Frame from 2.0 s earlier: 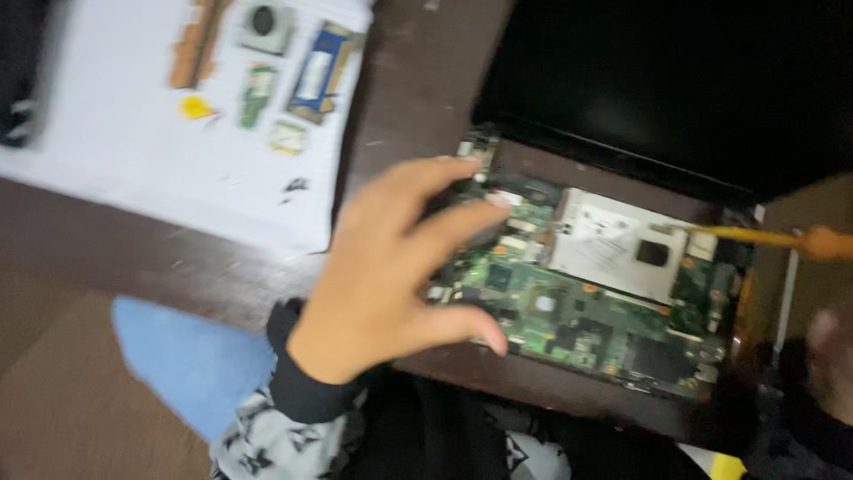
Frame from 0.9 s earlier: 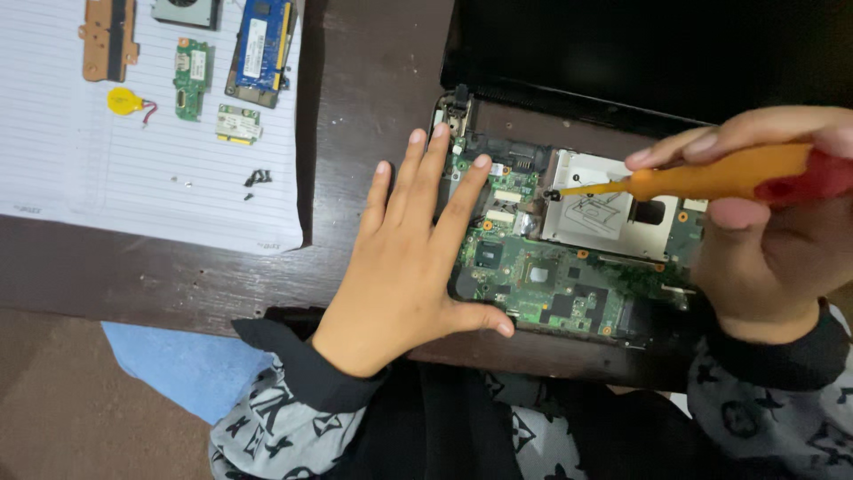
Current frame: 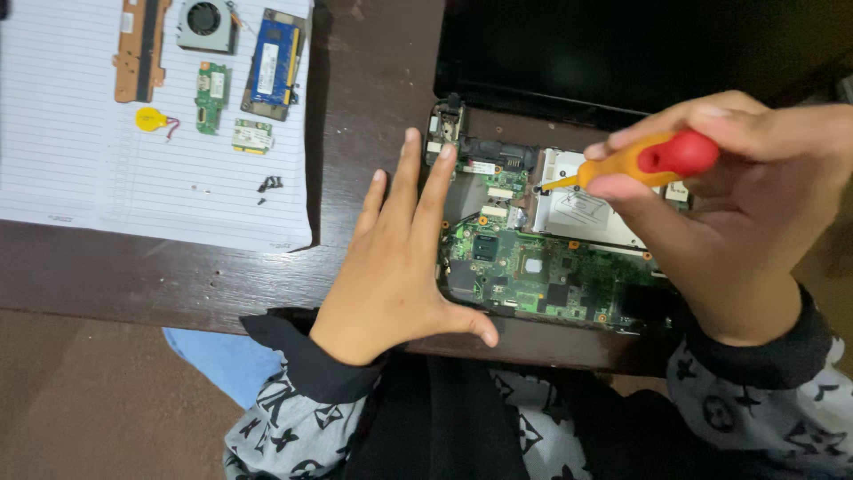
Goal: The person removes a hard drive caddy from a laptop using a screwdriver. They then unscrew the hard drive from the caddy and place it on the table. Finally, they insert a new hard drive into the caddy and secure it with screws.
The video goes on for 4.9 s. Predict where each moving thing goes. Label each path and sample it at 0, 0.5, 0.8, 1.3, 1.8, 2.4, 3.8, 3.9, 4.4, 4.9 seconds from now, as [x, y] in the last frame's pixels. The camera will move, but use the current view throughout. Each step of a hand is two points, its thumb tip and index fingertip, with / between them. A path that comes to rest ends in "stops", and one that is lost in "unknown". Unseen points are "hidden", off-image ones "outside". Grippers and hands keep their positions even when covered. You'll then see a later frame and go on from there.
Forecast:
yellow screwdriver with red end: [616, 168] [592, 180] [614, 179] [653, 188] [602, 152] [600, 161] [602, 159] [606, 160] [597, 153] [625, 132]
left hand: [505, 351]/[448, 150] [494, 337]/[435, 169] [496, 349]/[432, 173] [510, 355]/[445, 178] [493, 336]/[433, 169] stops
right hand: [586, 170]/[629, 168] [601, 155]/[622, 131] [636, 148]/[597, 121] [610, 190]/[637, 143] [636, 143]/[606, 64] [601, 136]/[628, 108] [601, 199]/[659, 104] [581, 157]/[652, 113] [635, 157]/[657, 109] [632, 131]/[668, 56]

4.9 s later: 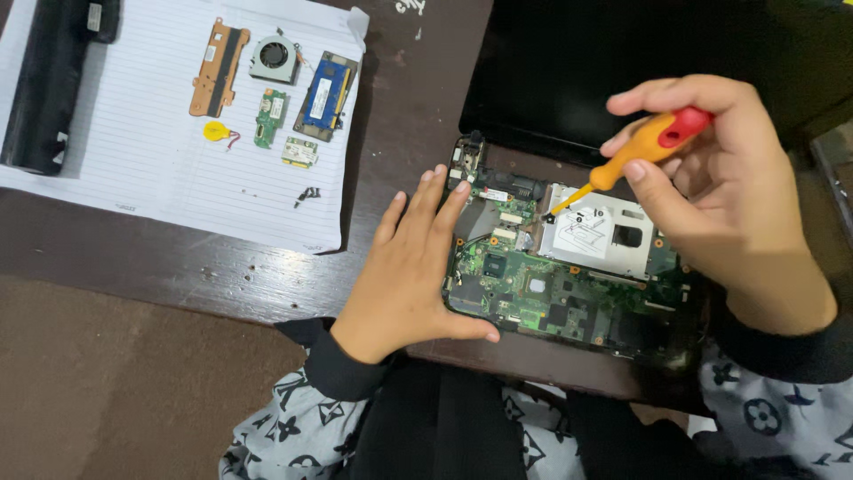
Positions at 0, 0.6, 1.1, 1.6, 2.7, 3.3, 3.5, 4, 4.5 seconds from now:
yellow screwdriver with red end: [624, 163] [690, 155] [789, 265] [738, 228] [688, 239] [694, 245] [692, 232] [712, 197] [624, 160]
silver hard drive caddy: [597, 232] [597, 232] [597, 232] [587, 233] [578, 236] [577, 232] [578, 231] [571, 234] [573, 246]
right hand: [629, 163]/[657, 106] [710, 147]/[774, 60] [689, 277]/[677, 260] [663, 262]/[617, 255] [590, 282]/[575, 187] [593, 280]/[589, 198] [592, 283]/[589, 184] [577, 267]/[535, 206] [551, 216]/[545, 222]

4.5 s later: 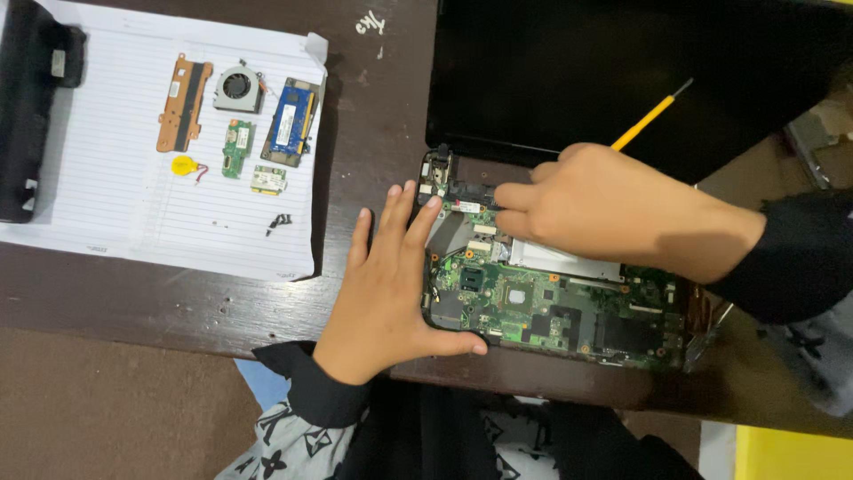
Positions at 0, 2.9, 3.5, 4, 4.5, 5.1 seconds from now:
yellow screwdriver with red end: [606, 155] [786, 326] [781, 305] [771, 299] [752, 314] [756, 312]
silver hard drive caddy: [562, 248] [535, 209] [528, 204] [519, 202] [515, 200] [523, 203]
left hand: [488, 353]/[435, 203] [562, 291]/[541, 188] [558, 276]/[534, 183] [556, 268]/[523, 174] [538, 265]/[510, 176] [543, 269]/[517, 170]
right hand: [538, 218]/[532, 225] [824, 318]/[741, 309] [825, 290]/[801, 307] [792, 274]/[788, 280] outside/[803, 303] outside/[816, 296]

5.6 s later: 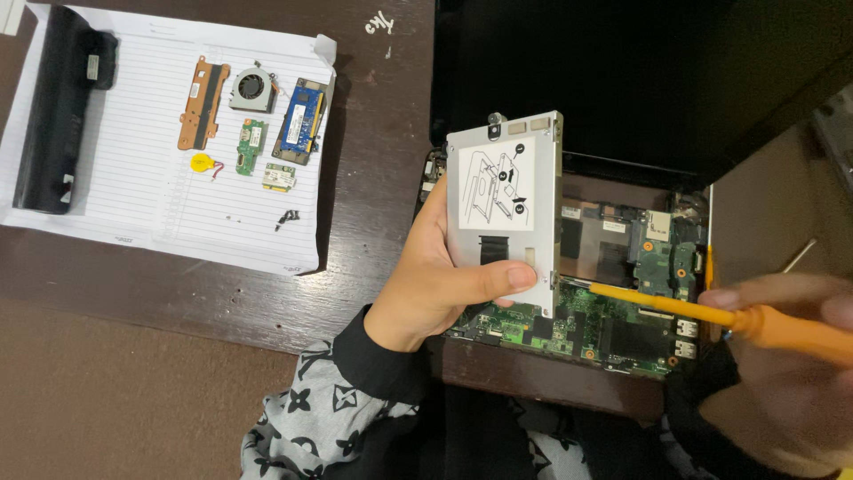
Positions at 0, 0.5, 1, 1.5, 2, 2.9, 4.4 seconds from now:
yellow screwdriver with red end: [760, 327] [740, 296] [734, 300] [729, 274] [728, 264] [733, 240] [736, 237]
silver hard drive caddy: [504, 209] [485, 198] [488, 203] [483, 208] [475, 205] [479, 200] [482, 200]
left hand: [531, 274]/[508, 166] [524, 261]/[478, 160] [528, 264]/[483, 158] [525, 267]/[471, 156] [524, 261]/[463, 159] [527, 257]/[469, 160] [530, 257]/[471, 159]
right hand: outside/[830, 311] [817, 342]/[816, 287] outside/[841, 283] outside outside outside outside/[839, 202]

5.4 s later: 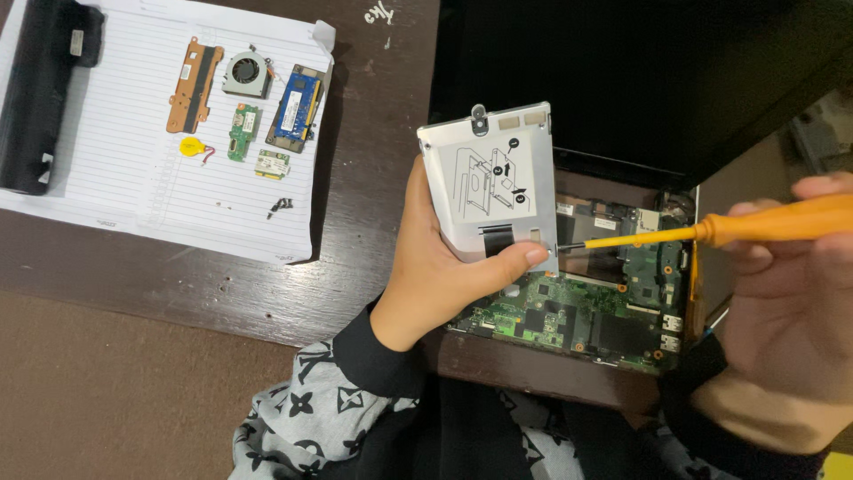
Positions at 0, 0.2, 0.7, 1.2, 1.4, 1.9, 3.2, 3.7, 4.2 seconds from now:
yellow screwdriver with red end: [726, 229] [728, 234] [727, 230] [739, 227] [720, 216] [651, 218] [675, 221] [704, 218] [746, 221]
silver hard drive caddy: [489, 189] [487, 187] [489, 187] [490, 184] [489, 178] [499, 187] [511, 191] [498, 182] [520, 192]
left hand: [535, 247]/[479, 149] [537, 247]/[478, 148] [536, 246]/[476, 146] [535, 241]/[474, 147] [528, 229]/[444, 133] [523, 229]/[530, 170] [527, 234]/[507, 153] [516, 225]/[537, 210] [536, 238]/[531, 232]
right hand: [835, 239]/[818, 197] [820, 260]/[811, 194] [830, 242]/[825, 189] [839, 251]/[847, 199] [807, 224]/[827, 203] [711, 212]/[738, 188] [733, 236]/[769, 245] [806, 220]/[849, 208] outside

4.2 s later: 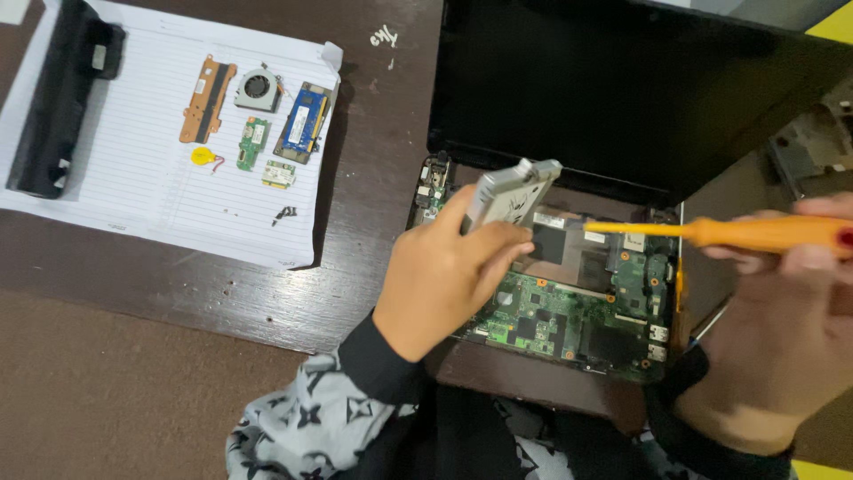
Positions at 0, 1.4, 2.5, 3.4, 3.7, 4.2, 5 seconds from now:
yellow screwdriver with red end: [720, 233] [767, 297] [726, 269] [731, 238] [719, 234] [716, 233] [718, 223]
silver hard drive caddy: [509, 203] [522, 274] [504, 270] [494, 278] [485, 267] [490, 262] [494, 255]
left hand: [524, 246]/[520, 240] [535, 293]/[499, 166] [525, 286]/[477, 168] [516, 293]/[463, 171] [513, 281]/[452, 166] [519, 275]/[457, 164] [520, 274]/[460, 163]
right hand: [820, 247]/[820, 224] outside/[824, 285] [833, 324]/[806, 263] [849, 289]/outside [839, 245]/outside [849, 268]/outside [830, 252]/[841, 212]

